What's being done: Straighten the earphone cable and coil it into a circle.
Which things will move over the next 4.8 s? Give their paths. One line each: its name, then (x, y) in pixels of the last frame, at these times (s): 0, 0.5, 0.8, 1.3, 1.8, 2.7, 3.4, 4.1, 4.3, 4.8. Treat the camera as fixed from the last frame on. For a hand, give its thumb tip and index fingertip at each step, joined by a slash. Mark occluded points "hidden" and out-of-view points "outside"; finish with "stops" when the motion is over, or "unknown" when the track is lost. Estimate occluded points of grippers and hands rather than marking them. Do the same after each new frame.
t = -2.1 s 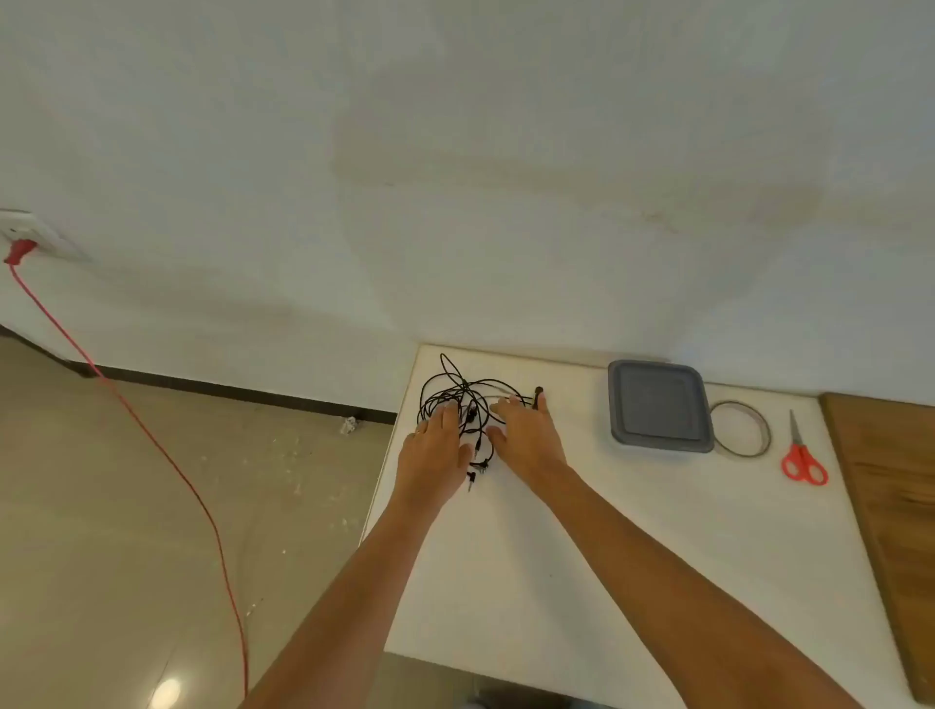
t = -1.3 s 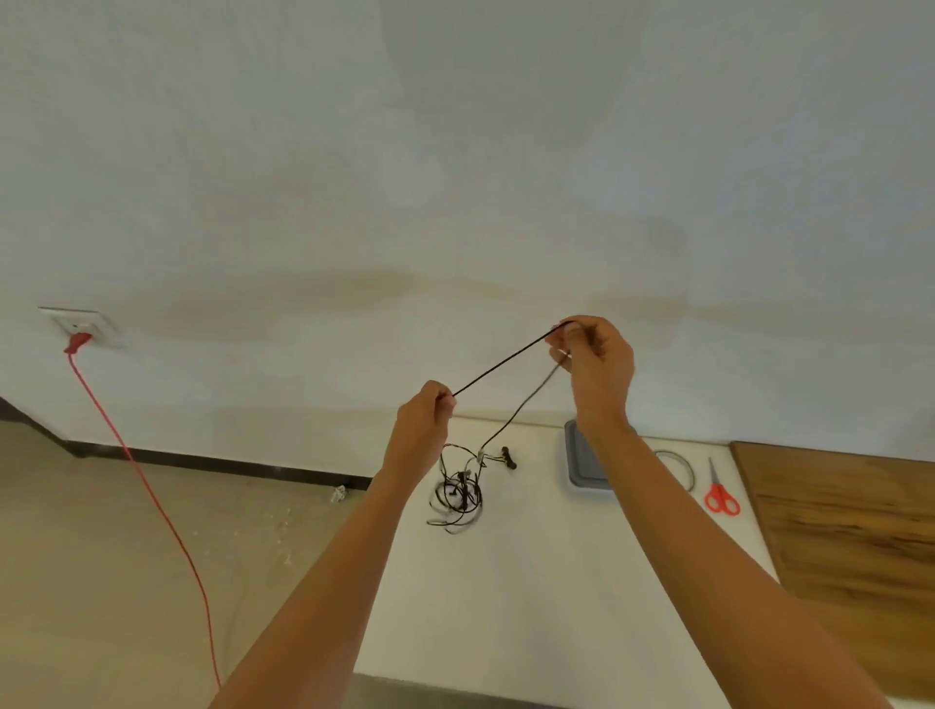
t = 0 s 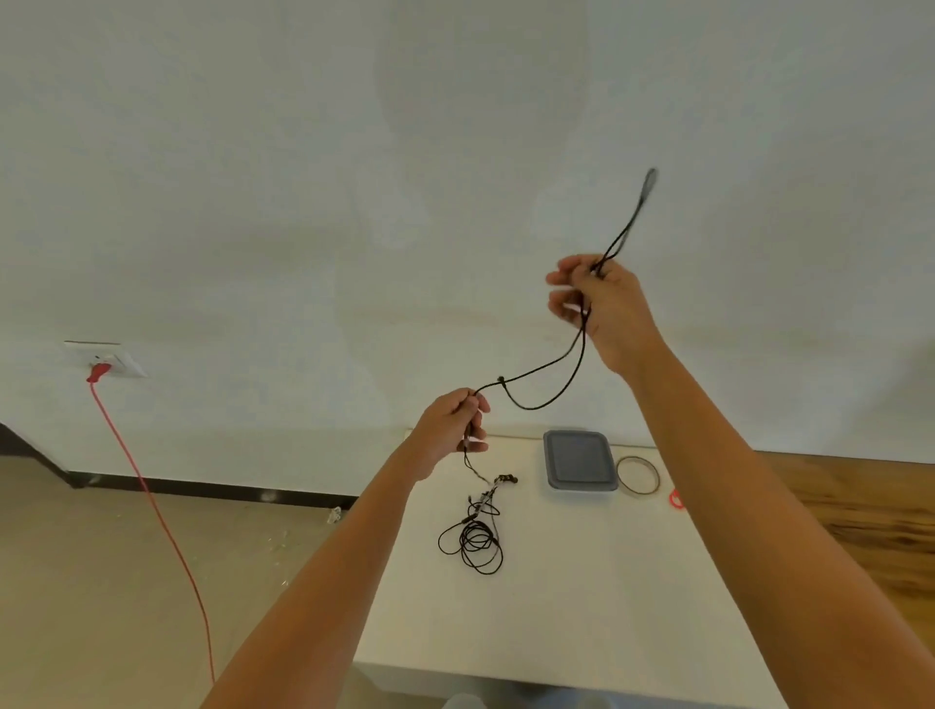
black earphones with angled plug: (562, 355) (539, 343) (603, 312) (530, 471) (559, 511) (492, 461) (590, 451) (580, 460) (572, 466) (578, 437)
black earphones with straight plug: (475, 537) (474, 559) (438, 620) stops
left hand: (475, 399)/(490, 413) (491, 385)/(482, 418) (462, 392)/(448, 425) (496, 480)/(503, 506) (504, 522)/(495, 511) (505, 417)/(475, 463) (490, 357)/(503, 361) (512, 394)/(545, 380) (508, 373)/(537, 416) (382, 427)/(382, 451)
right hand: (557, 286)/(546, 286) (556, 318)/(548, 330) (631, 274)/(630, 280) (517, 460)/(514, 456) (549, 499)/(529, 501) (556, 422)/(557, 439) (566, 384)/(557, 376) (525, 384)/(531, 411) (533, 384)/(537, 406) (576, 433)/(570, 453)

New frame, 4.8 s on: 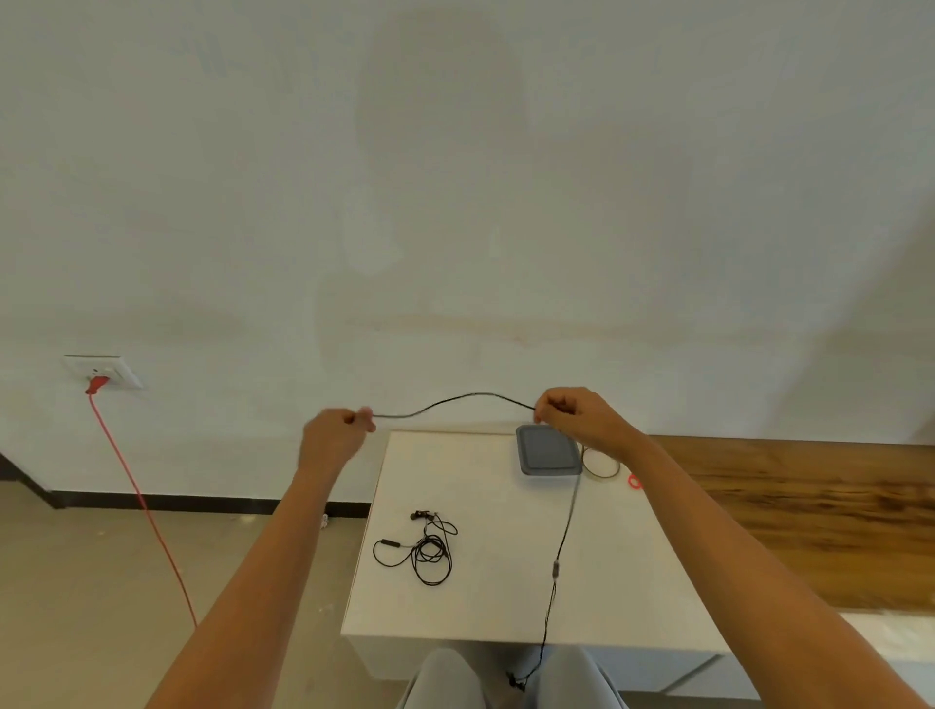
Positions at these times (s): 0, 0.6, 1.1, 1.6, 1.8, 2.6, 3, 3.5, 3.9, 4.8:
black earphones with angled plug: (538, 412) (489, 415) (485, 413) (442, 411) (476, 413) (410, 371) (396, 374) (387, 376) (385, 375) (416, 368)
left hand: (374, 410)/(374, 432) (415, 367)/(432, 370) (485, 386)/(496, 404) (387, 391)/(387, 392) (479, 391)/(483, 395) (388, 358)/(389, 363) (362, 363)/(366, 363) (345, 360)/(355, 355) (344, 360)/(354, 354) (390, 344)/(397, 345)
right hand: (535, 407)/(531, 423) (483, 412)/(490, 425) (474, 386)/(479, 401) (501, 404)/(501, 415) (480, 402)/(481, 413) (528, 406)/(525, 417) (532, 401)/(527, 410) (534, 435)/(524, 437) (528, 449)/(520, 437) (541, 442)/(514, 440)

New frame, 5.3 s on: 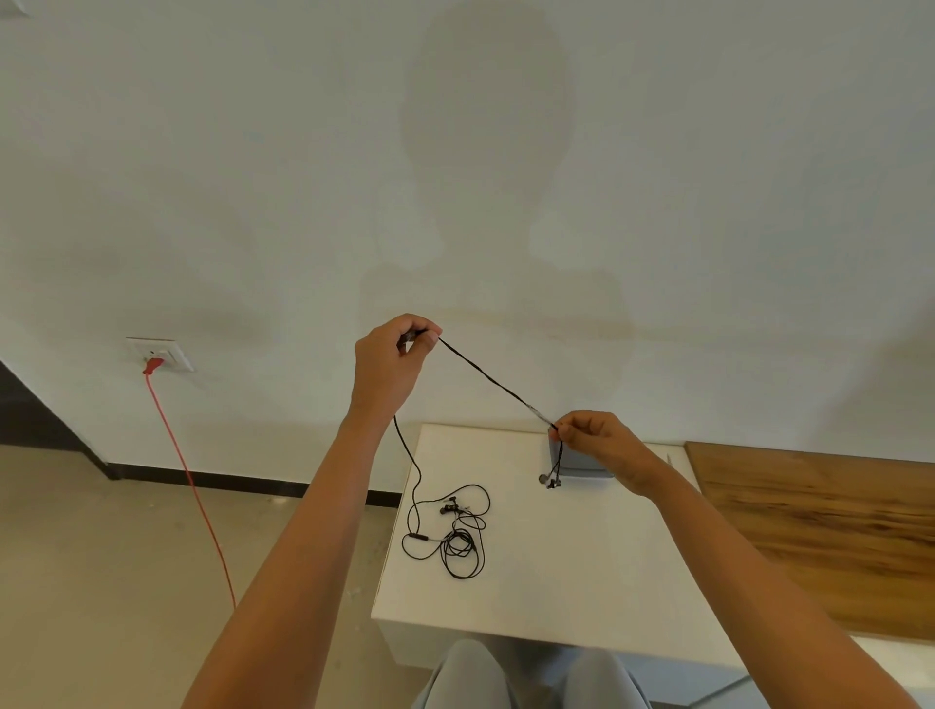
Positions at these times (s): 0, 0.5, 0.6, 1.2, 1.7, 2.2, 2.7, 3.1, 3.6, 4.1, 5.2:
black earphones with angled plug: (462, 357) (456, 361) (456, 360) (452, 366) (448, 366) (438, 372) (505, 389) (500, 417) (562, 386) (541, 419) (538, 534)
left hand: (430, 332)/(437, 333) (423, 331)/(432, 330) (423, 331)/(432, 330) (425, 336)/(432, 336) (413, 339)/(420, 339) (441, 346)/(448, 348) (494, 383)/(482, 388) (495, 402)/(489, 421) (478, 389)/(461, 427) (534, 387)/(526, 428) (513, 428)/(514, 468)
right hand: (558, 430)/(549, 440) (551, 457)/(541, 455) (549, 458)/(541, 451) (543, 457)/(533, 468) (563, 455)/(586, 480) (593, 486)/(592, 485) (547, 383)/(531, 388) (571, 430)/(554, 423) (626, 386)/(604, 393) (578, 403)/(559, 400) (526, 464)/(500, 430)

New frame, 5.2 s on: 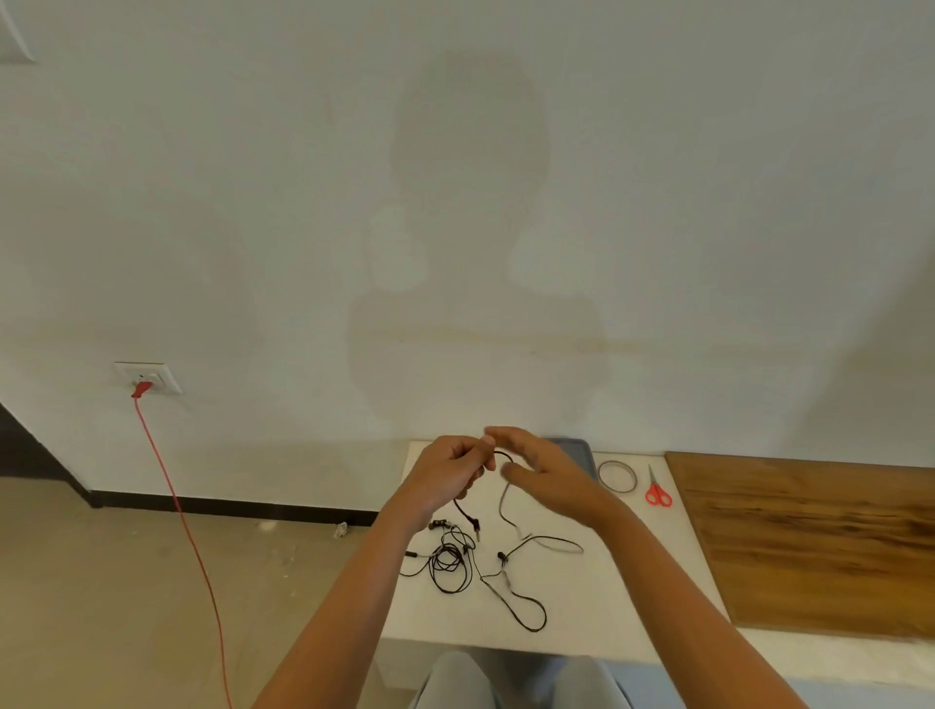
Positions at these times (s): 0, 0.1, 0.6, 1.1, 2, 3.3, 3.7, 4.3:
black earphones with angled plug: (517, 537) (513, 541) (548, 541) (511, 532) (492, 511) (496, 472) (491, 452) (486, 469)
left hand: (492, 436)/(493, 474) (491, 429)/(495, 468) (483, 429)/(499, 442) (481, 442)/(496, 445) (470, 420)/(476, 425) (496, 462)/(510, 481) (484, 428)/(510, 431) (499, 461)/(511, 473)
right hand: (505, 471)/(481, 439) (498, 459)/(477, 446) (528, 453)/(512, 462) (496, 512)/(496, 544) (481, 512)/(483, 557) (520, 421)/(519, 443) (501, 472)/(491, 500) (513, 422)/(511, 448)

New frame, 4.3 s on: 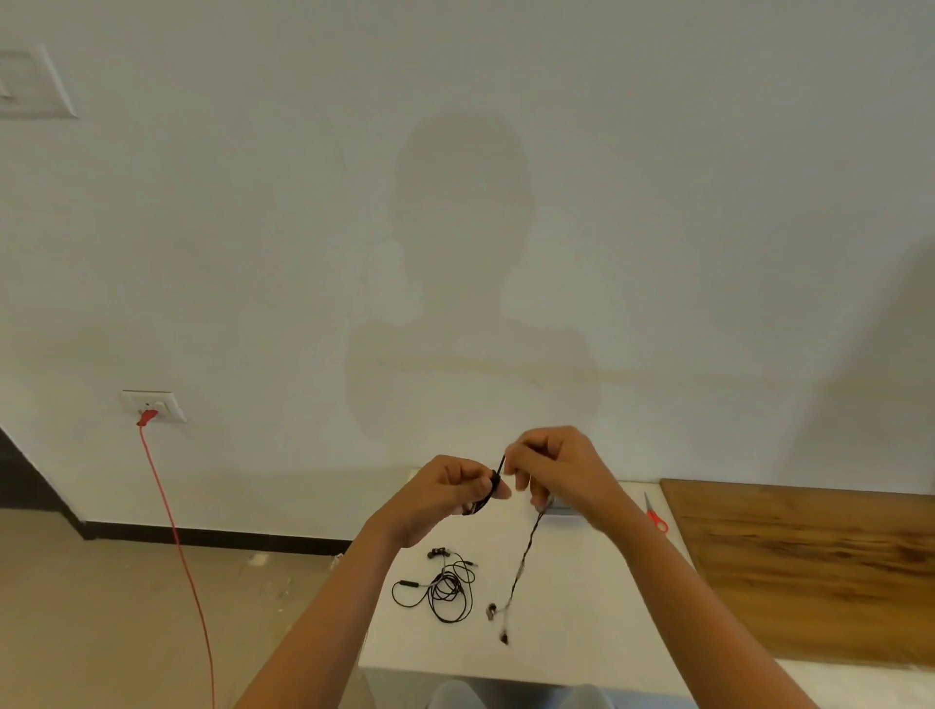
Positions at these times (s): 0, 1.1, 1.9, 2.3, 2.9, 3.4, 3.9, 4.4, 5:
black earphones with angled plug: (486, 490) (488, 495) (468, 481) (489, 478) (474, 483) (481, 488) (493, 493) (500, 509) (525, 534)
left hand: (498, 482)/(509, 494) (500, 484)/(514, 497) (481, 466)/(490, 481) (486, 462)/(505, 474) (464, 444)/(470, 481) (466, 453)/(478, 485) (466, 473)/(481, 498) (495, 444)/(513, 493) (517, 513)/(523, 528)
right hand: (511, 444)/(510, 468) (513, 445)/(514, 457) (501, 489)/(496, 506) (504, 445)/(488, 458) (486, 471)/(471, 481) (499, 465)/(490, 482) (505, 454)/(505, 488) (498, 469)/(503, 492) (527, 518)/(525, 526)

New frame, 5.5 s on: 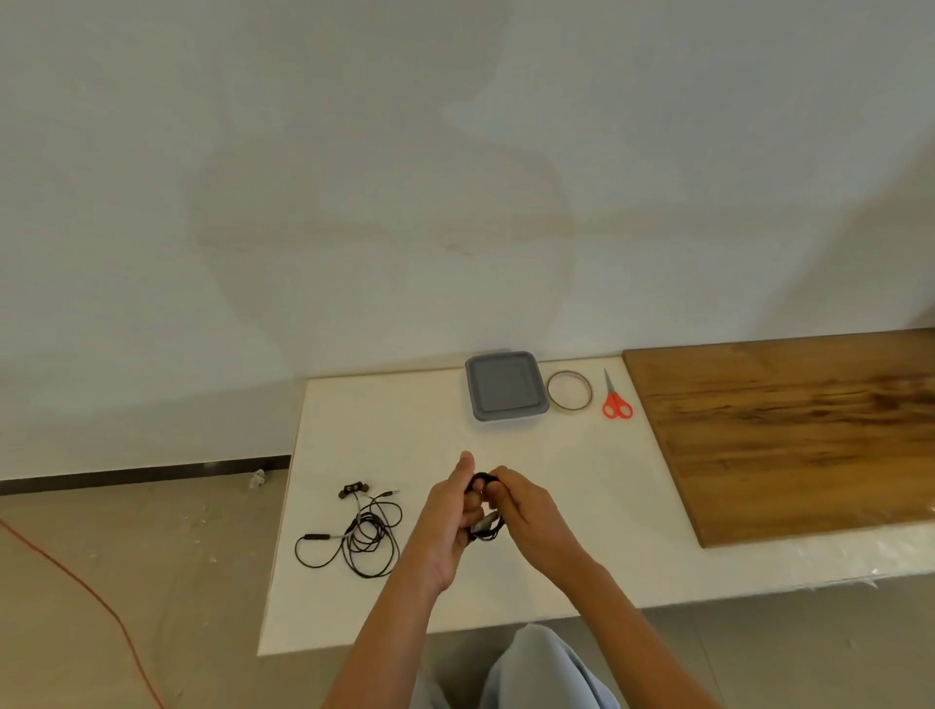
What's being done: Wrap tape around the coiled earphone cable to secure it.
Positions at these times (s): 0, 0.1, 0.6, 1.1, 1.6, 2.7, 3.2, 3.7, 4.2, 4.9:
black earphones with angled plug: (485, 506) (491, 515) (463, 514) (451, 498) (405, 450) (326, 457) (295, 451) (398, 477) (401, 478) (429, 518)
roll of clear tape: (568, 390) (568, 390) (569, 389) (547, 436) (438, 425) (390, 431) (409, 562) (434, 622) (461, 602) (425, 626)
left hand: (471, 461)/(485, 493) (475, 470)/(485, 502) (454, 481)/(457, 508) (451, 454)/(455, 486) (439, 398)/(430, 419) (355, 400)/(339, 440) (321, 419)/(331, 455) (449, 499)/(441, 461) (406, 485)/(429, 475) (451, 521)/(465, 522)
right hand: (489, 482)/(479, 501) (497, 488)/(485, 503) (557, 413)/(568, 398) (550, 448)/(548, 447) (460, 459)/(437, 428) (439, 478)/(439, 494) (468, 496)/(464, 533) (444, 514)/(442, 534) (469, 515)/(466, 541) (433, 472)/(456, 480)

